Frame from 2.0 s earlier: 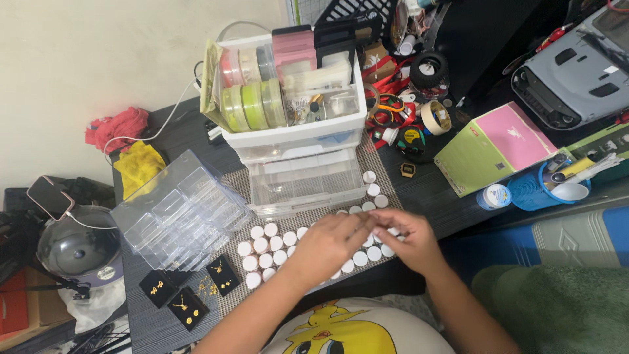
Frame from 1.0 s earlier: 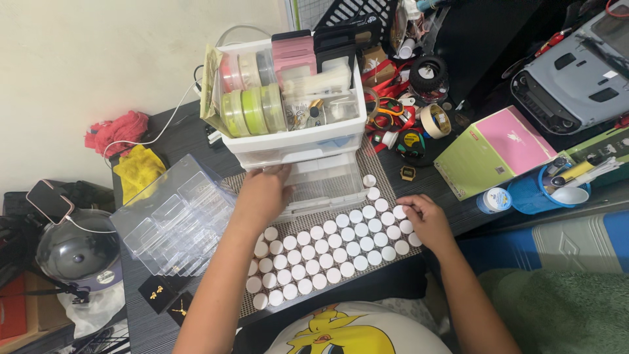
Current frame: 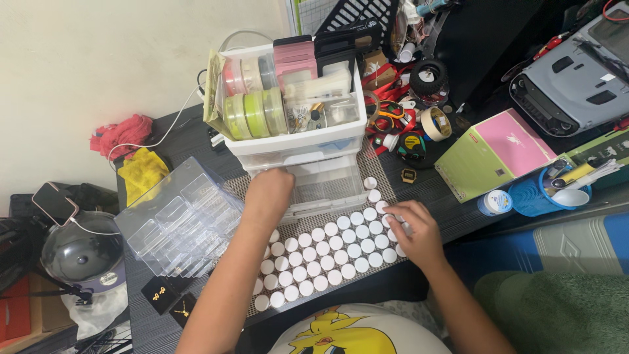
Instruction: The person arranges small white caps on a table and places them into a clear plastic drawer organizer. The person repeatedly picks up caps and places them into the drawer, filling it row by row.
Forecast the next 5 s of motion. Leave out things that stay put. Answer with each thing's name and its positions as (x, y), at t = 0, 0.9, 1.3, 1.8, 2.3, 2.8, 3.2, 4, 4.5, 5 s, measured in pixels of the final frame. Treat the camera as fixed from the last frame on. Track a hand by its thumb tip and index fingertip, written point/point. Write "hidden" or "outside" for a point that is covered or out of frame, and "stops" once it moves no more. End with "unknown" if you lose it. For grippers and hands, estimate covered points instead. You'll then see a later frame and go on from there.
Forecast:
small white-capped jar: hidden hidden hidden hidden hidden hidden (343, 225) (390, 186) (389, 190) hidden
left hand: (280, 187)/(284, 186) (343, 247)/(353, 228) (295, 195)/(293, 179) (302, 187)/(287, 172) (304, 181)/(284, 164) (286, 185)/(289, 188) (341, 233)/(345, 210) (282, 216)/(289, 199) (280, 222)/(291, 205) (278, 222)/(289, 205)
right hand: (389, 218)/(387, 209) (355, 239)/(349, 217) (405, 198)/(405, 186) (398, 200)/(397, 191) (400, 204)/(403, 189) (395, 208)/(391, 200) (358, 234)/(352, 213) (394, 189)/(393, 178) (390, 190)/(390, 179) (386, 189)/(385, 174)

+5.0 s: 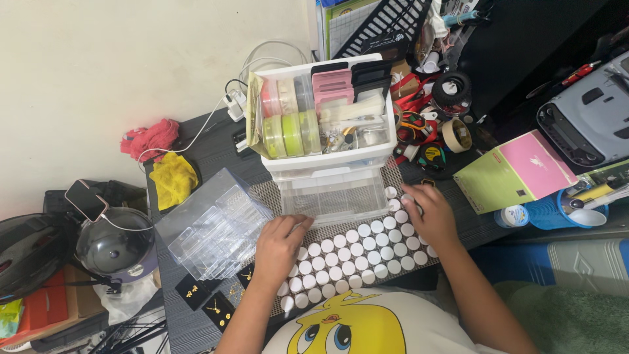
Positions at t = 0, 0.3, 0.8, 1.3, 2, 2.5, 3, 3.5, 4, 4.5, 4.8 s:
clear plastic ribbon drawer: (328, 170) (328, 170) (328, 170) (328, 170) (328, 170) (326, 171) (329, 177) (330, 182) (333, 196) stops
left hand: (299, 236)/(310, 221) (296, 235)/(306, 219) (297, 219)/(303, 207) (297, 225)/(306, 209) (326, 213)/(318, 179) (320, 193)/(323, 173) (326, 230)/(329, 204) (280, 210)/(290, 192) (282, 240)/(295, 217) (302, 235)/(299, 220) (304, 236)/(301, 218)
right hand: (404, 203)/(404, 187) (381, 216)/(387, 199) (377, 193)/(387, 184) (383, 200)/(383, 197) (383, 205)/(383, 193) (371, 194)/(385, 156) (381, 184)/(379, 173) (386, 187)/(379, 179) (393, 210)/(385, 203) (375, 205)/(365, 197) (359, 203)/(349, 195)

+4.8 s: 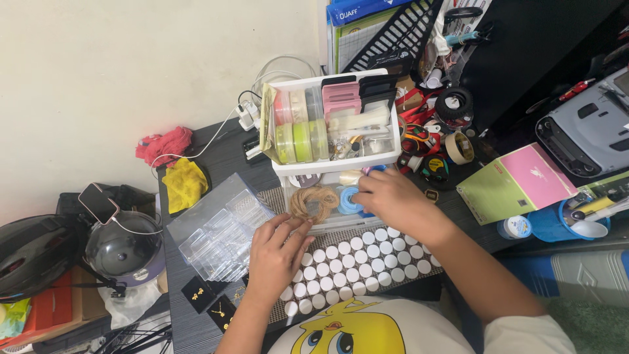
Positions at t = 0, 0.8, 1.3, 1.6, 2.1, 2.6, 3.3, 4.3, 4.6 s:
light blue ribbon roll: (350, 201) (446, 183) (458, 203) (454, 200) hidden hidden (454, 202) stops
loose blue satin ribbon: (374, 199) (374, 199) (374, 199) (374, 199) (374, 199) (370, 199) (368, 199) (448, 217) (472, 229)
left hand: (312, 239)/(309, 221) (321, 236)/(322, 221) (324, 232)/(326, 218) (320, 235)/(324, 219) (314, 240)/(325, 220) (317, 240)/(324, 221) (318, 237)/(322, 222) (347, 237)/(350, 220) (348, 233)/(354, 217)
right hand: (365, 208)/(356, 201) (453, 203)/(463, 188) (457, 218)/(462, 208) (453, 213)/(460, 203) (416, 209)/(412, 199) (401, 207)/(389, 205) (391, 206)/(386, 204) (472, 232)/(477, 221) (481, 239)/(486, 235)

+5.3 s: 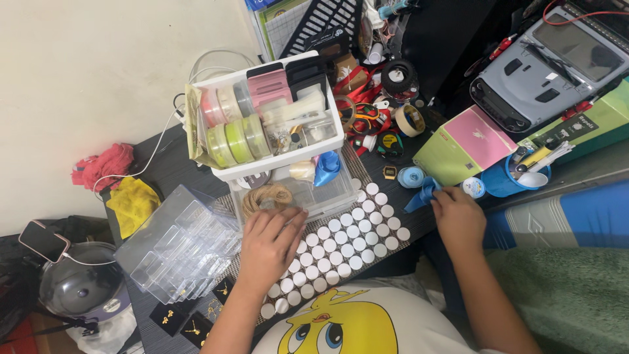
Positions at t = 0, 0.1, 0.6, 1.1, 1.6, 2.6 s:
loose blue satin ribbon: (327, 167) (327, 167) (325, 170) (325, 172) (337, 190) (440, 220)
right hand: (433, 202)/(436, 194) (429, 200)/(433, 192) (342, 184)/(333, 167) (338, 179)/(336, 177) (359, 196)/(356, 188) (450, 226)/(451, 222)

